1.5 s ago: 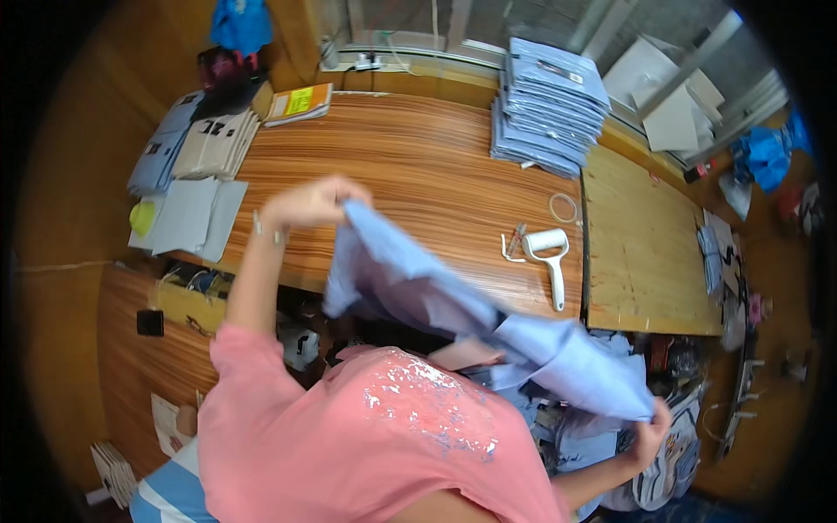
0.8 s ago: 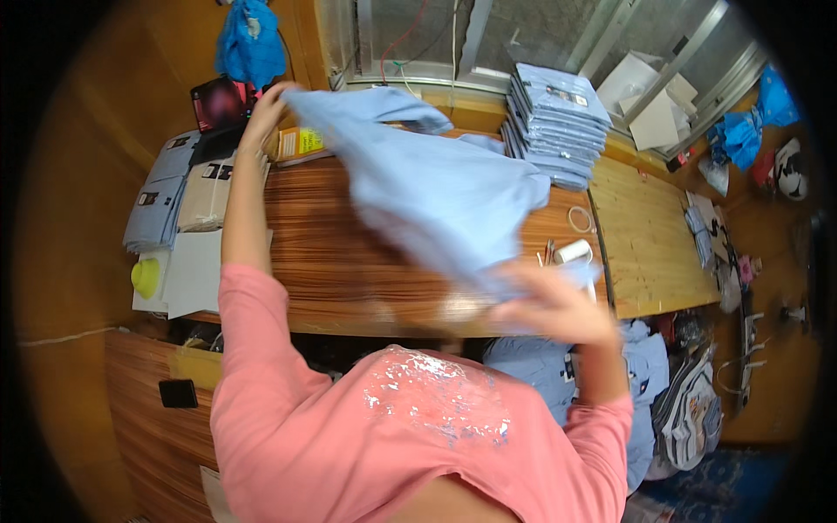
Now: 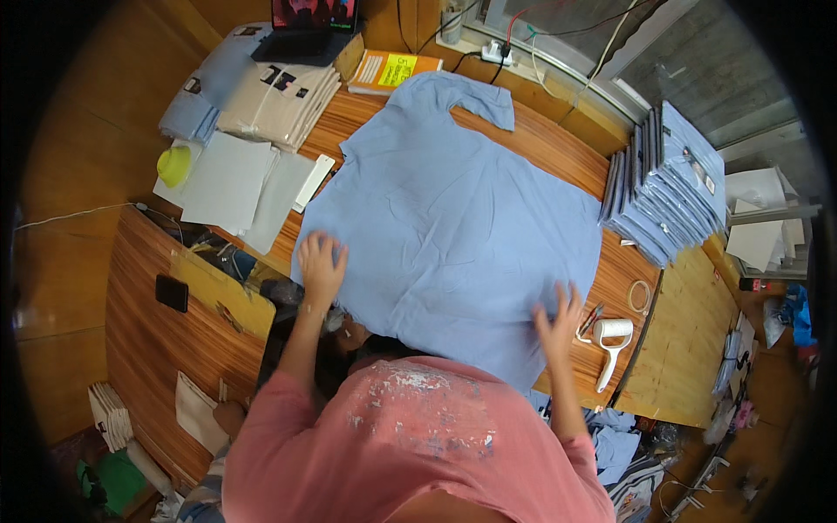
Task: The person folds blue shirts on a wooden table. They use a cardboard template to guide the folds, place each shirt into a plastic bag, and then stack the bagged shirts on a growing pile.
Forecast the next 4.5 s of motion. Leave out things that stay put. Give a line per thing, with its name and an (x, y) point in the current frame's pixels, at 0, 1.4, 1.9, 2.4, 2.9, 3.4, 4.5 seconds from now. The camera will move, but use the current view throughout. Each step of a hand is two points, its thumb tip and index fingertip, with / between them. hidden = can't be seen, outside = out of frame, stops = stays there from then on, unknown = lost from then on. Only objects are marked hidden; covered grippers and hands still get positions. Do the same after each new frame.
light blue long-sleeved shirt: (445, 229) (443, 211) stops
cardboard folding template: (228, 182) (271, 174) (433, 237) (401, 193) (386, 185) stops
left hand: (346, 248)/(339, 239) (263, 195)/(271, 187) (336, 221)/(330, 194) (334, 226)/(329, 197) (365, 227)/(364, 202) (367, 228)/(365, 203) (364, 230)/(359, 207)
right hand: (543, 304)/(559, 282) (407, 230)/(404, 195) (489, 268)/(494, 262) (453, 217)/(462, 208) (443, 209)/(453, 202) (440, 210)/(458, 193) (436, 213)/(448, 190)

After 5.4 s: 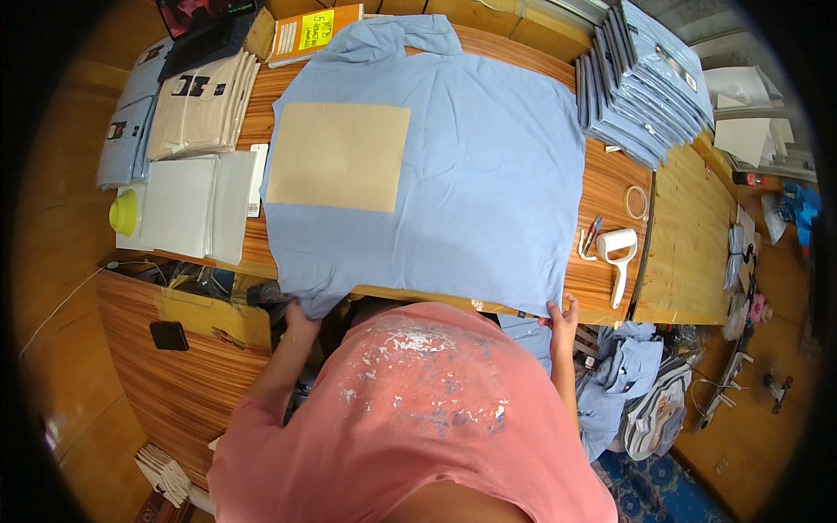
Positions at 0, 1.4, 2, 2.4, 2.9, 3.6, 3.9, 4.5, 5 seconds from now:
light blue long-sleeved shirt: (425, 177) (440, 160) (400, 182) (402, 176) (403, 197) (423, 195) (425, 195) (436, 204) (425, 226)
left hand: (293, 285)/(306, 278) (378, 168)/(384, 159) (288, 189)/(284, 184) (314, 205)/(298, 193) (305, 208)/(332, 206) (286, 240)/(299, 234) (237, 234)/(218, 226) (306, 120)/(302, 116) (364, 246)/(368, 229)
right hand: (551, 301)/(558, 289) (524, 225)/(544, 203) (315, 183)/(321, 170) (392, 70)/(389, 60) (467, 198)/(460, 171) (488, 247)/(496, 221) (538, 194)/(542, 177) (593, 196)/(594, 189) (579, 266)/(575, 258)

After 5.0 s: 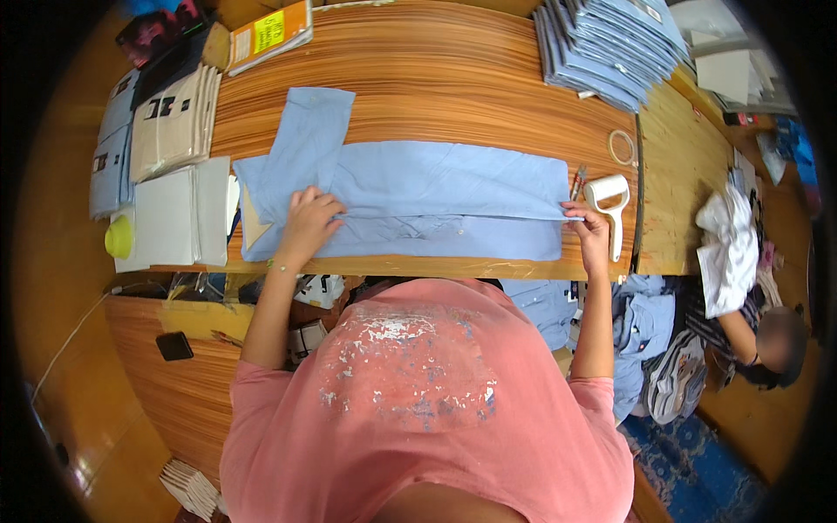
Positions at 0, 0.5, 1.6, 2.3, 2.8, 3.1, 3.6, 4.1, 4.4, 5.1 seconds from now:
light blue long-sleeved shirt: (405, 200) (412, 201) (393, 204) (386, 200) (374, 201) (377, 200) (388, 196) (382, 195) (384, 190) (388, 201)
left hand: (342, 225)/(343, 207) (314, 235)/(311, 231) (391, 256)/(402, 230) (350, 179)/(342, 186) (372, 221)/(357, 216) (354, 214)/(345, 202) (319, 190)/(317, 189) (302, 191)/(300, 190) (302, 191)/(299, 191) (318, 203)/(315, 204)
right hand: (569, 221)/(563, 212) (561, 239)/(552, 230) (353, 124)/(349, 114) (365, 176)/(356, 180) (345, 195)/(339, 196) (330, 203)/(327, 197) (334, 204)/(317, 203) (344, 204)/(323, 198) (386, 194)/(371, 187) (370, 173)/(373, 156)

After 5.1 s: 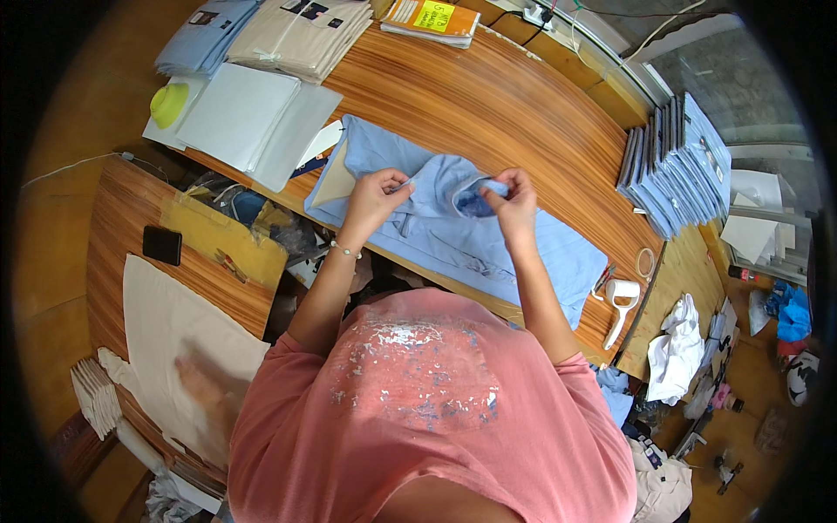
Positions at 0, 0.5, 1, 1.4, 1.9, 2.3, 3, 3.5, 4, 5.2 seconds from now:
left hand: (413, 188)/(408, 187) (424, 190)/(418, 186) (426, 193)/(420, 184) (429, 192)/(423, 183) (431, 189)/(431, 177) (429, 187)/(426, 182) (426, 190)/(429, 185) (424, 193)/(423, 190) (427, 191)/(424, 190) (433, 187)/(431, 181)
right hand: (476, 189)/(487, 178) (437, 188)/(438, 184) (438, 192)/(439, 185) (438, 187)/(440, 185) (440, 188)/(439, 184) (438, 188)/(440, 185) (432, 196)/(437, 196) (432, 198)/(436, 197) (433, 196)/(439, 199) (440, 190)/(442, 189)

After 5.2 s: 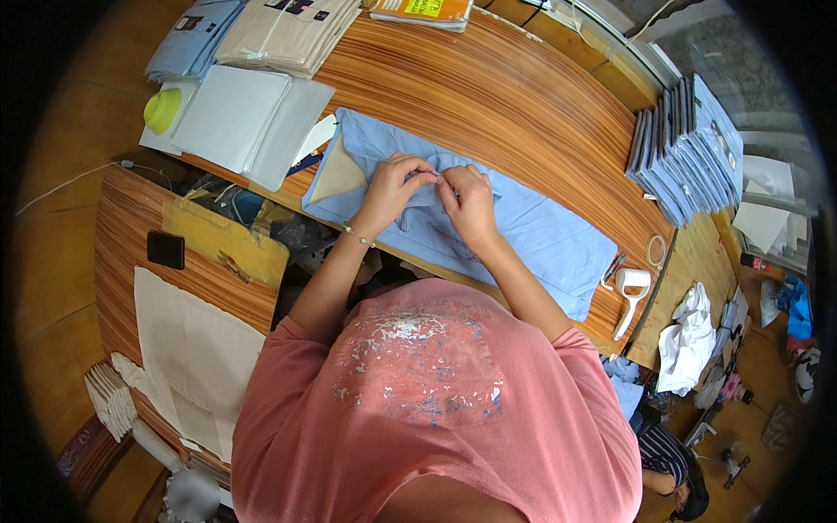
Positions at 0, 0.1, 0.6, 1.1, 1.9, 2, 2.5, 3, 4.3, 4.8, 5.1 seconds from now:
light blue long-sleeved shirt: (462, 213) (464, 215) (468, 214) (469, 215) (468, 222) (478, 224) (494, 231) (498, 233) (454, 213) (461, 229) (431, 200)
cardboard folding template: (336, 171) (336, 171) (336, 171) (336, 171) (336, 171) (336, 171) (336, 171) (336, 171) (336, 171) (403, 167) (402, 136)
left hand: (433, 179)/(430, 173) (429, 180)/(423, 174) (407, 166)/(406, 163) (417, 147)/(394, 160) (486, 214)/(497, 178) (519, 250)/(537, 220) (526, 261)/(541, 239) (557, 272)/(562, 262) (530, 295)/(539, 258) (408, 234)/(432, 230) (355, 198)/(346, 181)
right hand: (439, 182)/(442, 181) (444, 186)/(443, 178) (476, 206)/(472, 199) (553, 244)/(541, 253) (584, 278)/(602, 272) (581, 282)/(599, 277) (592, 275)/(612, 271) (585, 275)/(593, 265) (562, 239)/(544, 228) (512, 203)/(487, 193) (449, 139)/(457, 129)

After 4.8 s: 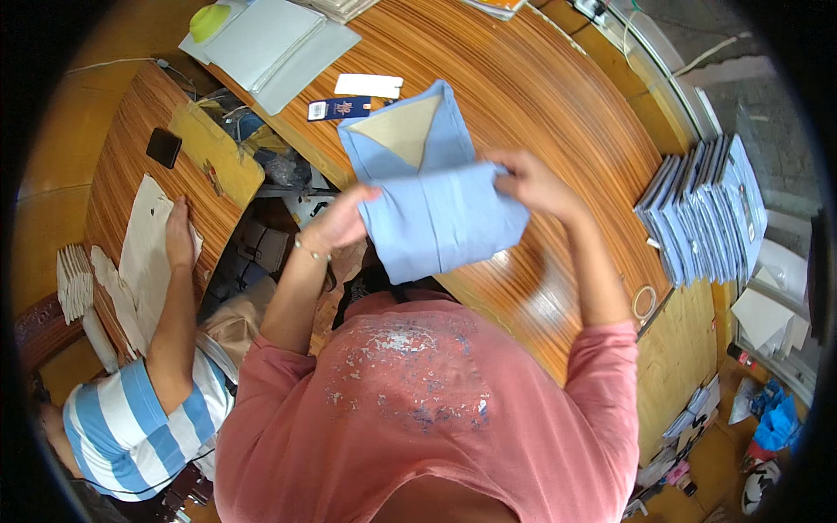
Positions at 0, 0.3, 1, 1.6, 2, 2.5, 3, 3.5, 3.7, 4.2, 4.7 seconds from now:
light blue long-sleeved shirt: (432, 196) (419, 168) (421, 164) (420, 169) (421, 168) (424, 164) (419, 162) (502, 202) (479, 217) stops
cardboard folding template: (403, 128) (415, 104) hidden hidden hidden hidden hidden hidden hidden hidden hidden
left hand: (374, 183)/(404, 191) (345, 144)/(343, 127) (343, 133)/(344, 132) (340, 127)/(345, 132) (356, 142)/(337, 131) (355, 134)/(336, 133) (360, 118)/(352, 114) (412, 202)/(429, 208) (379, 236)/(392, 243) (396, 228)/(390, 225) (399, 238)/(389, 220)
right hand: (495, 185)/(472, 167) (457, 114)/(469, 107) (451, 96)/(449, 95) (446, 96)/(449, 91) (441, 93)/(445, 87) (445, 94)/(450, 89) (456, 88)/(462, 84) (524, 299)/(521, 294) (474, 316)/(468, 305) (471, 299)/(480, 294) (487, 299)/(493, 299)

